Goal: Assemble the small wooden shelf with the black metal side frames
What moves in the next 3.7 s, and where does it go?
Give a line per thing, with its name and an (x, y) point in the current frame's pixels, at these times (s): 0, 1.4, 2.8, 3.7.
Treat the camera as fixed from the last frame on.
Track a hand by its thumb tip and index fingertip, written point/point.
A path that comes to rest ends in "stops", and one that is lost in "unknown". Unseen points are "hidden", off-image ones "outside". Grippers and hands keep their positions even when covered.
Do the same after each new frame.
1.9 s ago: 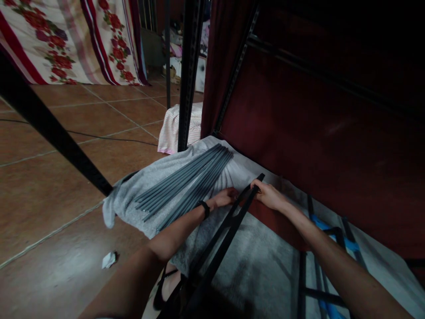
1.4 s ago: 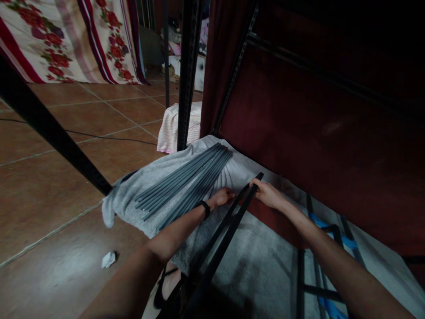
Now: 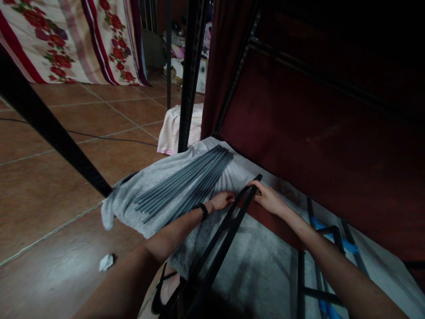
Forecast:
right hand: (252, 196)/(247, 188) (251, 196)/(248, 179) stops

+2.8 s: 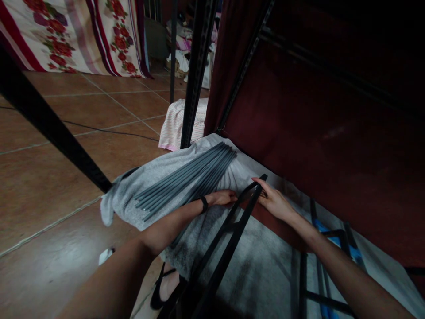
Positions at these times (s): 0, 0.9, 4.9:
black metal side frame: (224, 242) (221, 238) (247, 224)
black metal side frame: (323, 298) (323, 298) outside
left hand: (240, 202)/(233, 205) (236, 200)/(237, 201) (339, 257)/(345, 255)
right hand: (258, 198)/(252, 180) (252, 196)/(250, 178) (308, 252)/(305, 251)

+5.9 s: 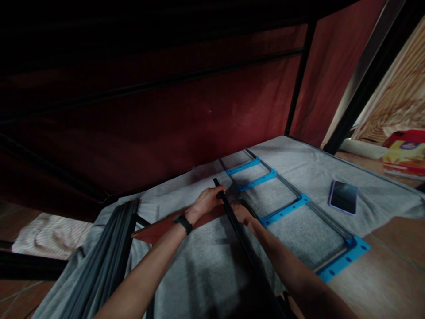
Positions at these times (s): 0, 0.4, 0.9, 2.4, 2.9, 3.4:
black metal side frame: (147, 279) (147, 279) (147, 279) outside hidden hidden
left hand: (221, 200)/(225, 196) (223, 201)/(226, 197) (197, 211)/(199, 190) (128, 233)/(128, 242) unknown
right hand: (227, 211)/(230, 214) (230, 196)/(228, 201) (224, 192)/(223, 194) (223, 190)/(225, 195) stops

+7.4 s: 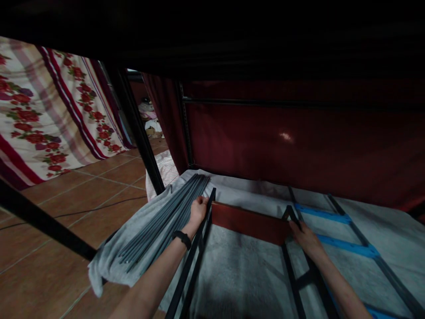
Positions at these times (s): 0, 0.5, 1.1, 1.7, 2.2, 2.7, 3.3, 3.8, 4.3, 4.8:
black metal side frame: (195, 253) (194, 258) (195, 260) (197, 250) (196, 252) (197, 250) (201, 238) stops
black metal side frame: (305, 277) (307, 278) (303, 273) (303, 273) (303, 273) (308, 275) (316, 290) stops
right hand: (291, 222)/(289, 225) (293, 223)/(288, 220) (271, 220)/(266, 218) (271, 220)/(266, 218) (278, 217)/(274, 213) (303, 228)/(299, 227) (301, 220)/(300, 227) (301, 221)/(299, 227) (300, 221)/(300, 228) (301, 221)/(297, 225)

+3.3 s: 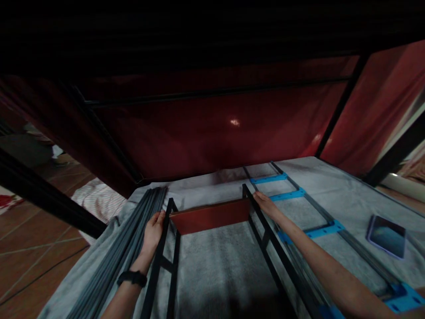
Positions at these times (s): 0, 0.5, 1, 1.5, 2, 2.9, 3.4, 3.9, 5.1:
black metal side frame: (165, 264) (167, 263) (167, 263) (166, 263) (167, 265) (167, 265) (163, 282) (164, 295) hidden
black metal side frame: (272, 248) (274, 251) (273, 249) (274, 250) (274, 252) (272, 247) (276, 258) (273, 255) (279, 257)

